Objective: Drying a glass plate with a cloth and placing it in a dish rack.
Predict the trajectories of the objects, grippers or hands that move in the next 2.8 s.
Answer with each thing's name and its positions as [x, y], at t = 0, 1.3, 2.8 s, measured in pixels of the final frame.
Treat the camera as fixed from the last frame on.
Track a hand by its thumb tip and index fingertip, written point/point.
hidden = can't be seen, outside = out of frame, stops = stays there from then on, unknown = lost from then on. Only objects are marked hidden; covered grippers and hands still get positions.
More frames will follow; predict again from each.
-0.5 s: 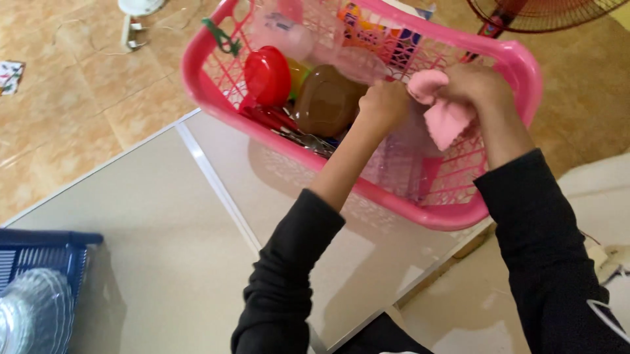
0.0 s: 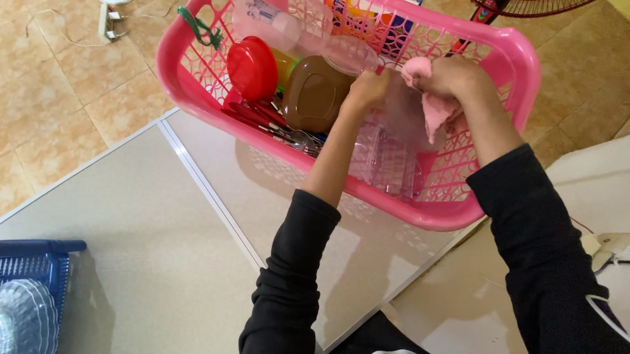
pink cloth: [433, 98] [234, 237] [253, 244]
clear glass plate: [409, 110] [217, 242] [239, 233]
left hand: [393, 67]/[391, 83] [164, 239]/[188, 219] [266, 274]/[198, 242]
right hand: [418, 84]/[427, 82] [228, 240]/[229, 208] [264, 250]/[249, 225]

